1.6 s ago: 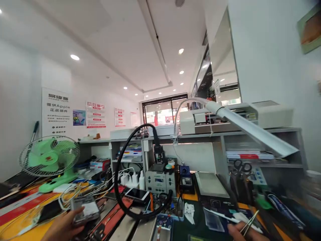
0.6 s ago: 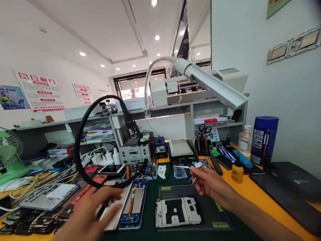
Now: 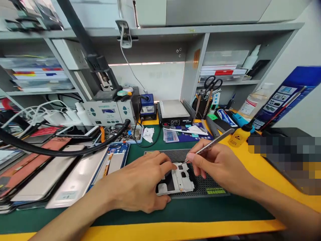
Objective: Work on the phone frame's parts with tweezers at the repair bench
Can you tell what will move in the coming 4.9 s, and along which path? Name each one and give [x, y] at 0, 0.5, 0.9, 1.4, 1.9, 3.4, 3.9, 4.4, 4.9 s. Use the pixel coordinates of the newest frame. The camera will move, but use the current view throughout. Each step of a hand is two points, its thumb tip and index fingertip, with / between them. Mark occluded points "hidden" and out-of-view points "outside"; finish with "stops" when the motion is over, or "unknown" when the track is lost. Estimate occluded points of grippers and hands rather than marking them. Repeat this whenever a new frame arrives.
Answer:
metal tweezers with perforated handle: [211, 144] [215, 165] [228, 185] [216, 160] [218, 161] [215, 160] [206, 152] [202, 153] [201, 154]
silver and black phone frame: [175, 179] [172, 179] [172, 175] [175, 164] [175, 163] [175, 163] [171, 162] stops
left hand: [167, 200]/[178, 173] [165, 193]/[176, 177] [164, 187]/[178, 172] [162, 179]/[179, 171] [160, 177]/[181, 169] [165, 174]/[182, 168] stops
right hand: [187, 154]/[191, 163] [194, 170]/[195, 173] [199, 184]/[195, 184] [197, 160]/[196, 168] [192, 163]/[195, 179] [191, 163]/[190, 169] [184, 158]/[183, 163] [181, 160]/[181, 165] [181, 160]/[181, 166]

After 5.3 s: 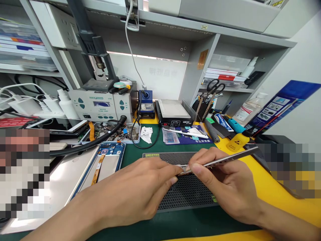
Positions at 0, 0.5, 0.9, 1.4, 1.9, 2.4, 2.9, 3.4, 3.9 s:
metal tweezers with perforated handle: [220, 161] [219, 161] [226, 159] [225, 162] [224, 162] [227, 162] [225, 159] [228, 161] [227, 161]
right hand: [194, 167]/[196, 174] [194, 167]/[196, 177] [197, 164]/[199, 174] [197, 166]/[199, 177] [197, 166]/[198, 176] [198, 167]/[198, 176] [201, 164]/[202, 173] [202, 165]/[205, 174] [203, 165]/[204, 175]

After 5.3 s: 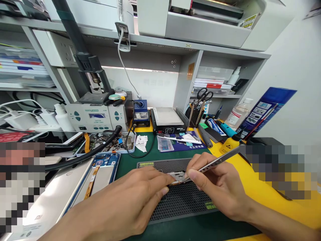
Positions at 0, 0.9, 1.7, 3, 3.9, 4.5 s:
metal tweezers with perforated handle: [213, 164] [212, 164] [209, 167] [204, 165] [205, 166] [204, 169]
right hand: [191, 170]/[193, 180] [190, 171]/[191, 180] [188, 172]/[189, 180] [182, 172]/[184, 182] [182, 176]/[182, 182] [181, 177]/[181, 182]

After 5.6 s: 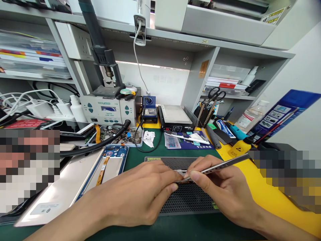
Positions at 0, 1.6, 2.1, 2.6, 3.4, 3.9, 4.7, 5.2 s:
metal tweezers with perforated handle: [216, 168] hidden [210, 147] [204, 147] [210, 140] [208, 142] [210, 144] [210, 148]
silver and black phone frame: [180, 176] hidden hidden [192, 190] [184, 189] [180, 183] [187, 198] [186, 184]

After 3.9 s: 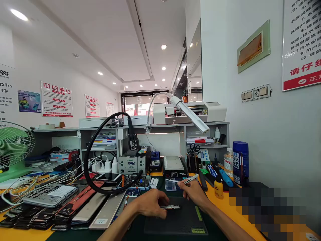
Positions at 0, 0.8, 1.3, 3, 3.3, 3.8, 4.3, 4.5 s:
metal tweezers with perforated handle: [188, 181] [186, 181] [185, 183] [187, 177] [178, 171] [179, 177] stops
silver and black phone frame: [167, 207] [167, 210] [167, 202] [167, 197] [167, 196] [166, 192] stops
left hand: [165, 218]/[170, 207] [169, 218]/[177, 207] [168, 208]/[174, 204] [163, 201]/[167, 199] [161, 200]/[166, 198] [160, 195]/[165, 197] [161, 194]/[165, 201] [161, 192]/[165, 200]
right hand: [177, 183]/[177, 186] [176, 183]/[175, 185] [176, 182]/[177, 192] [178, 173]/[181, 185] [171, 170]/[174, 182] [172, 177]/[174, 188] stops

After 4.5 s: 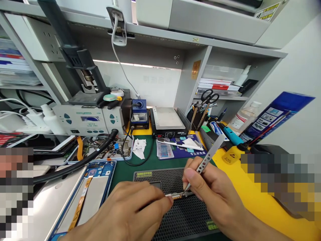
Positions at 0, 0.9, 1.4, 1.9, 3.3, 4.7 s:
metal tweezers with perforated handle: [204, 164] [205, 166] [206, 166] [205, 166] [195, 165] [196, 167]
left hand: [168, 213]/[171, 210] [163, 204]/[172, 207] [164, 210]/[174, 209] [163, 207]/[175, 211] stops
right hand: [189, 170]/[189, 189] [189, 173]/[189, 193] [188, 174]/[191, 193] [188, 172]/[189, 192] [183, 168]/[184, 186] [183, 170]/[183, 191]

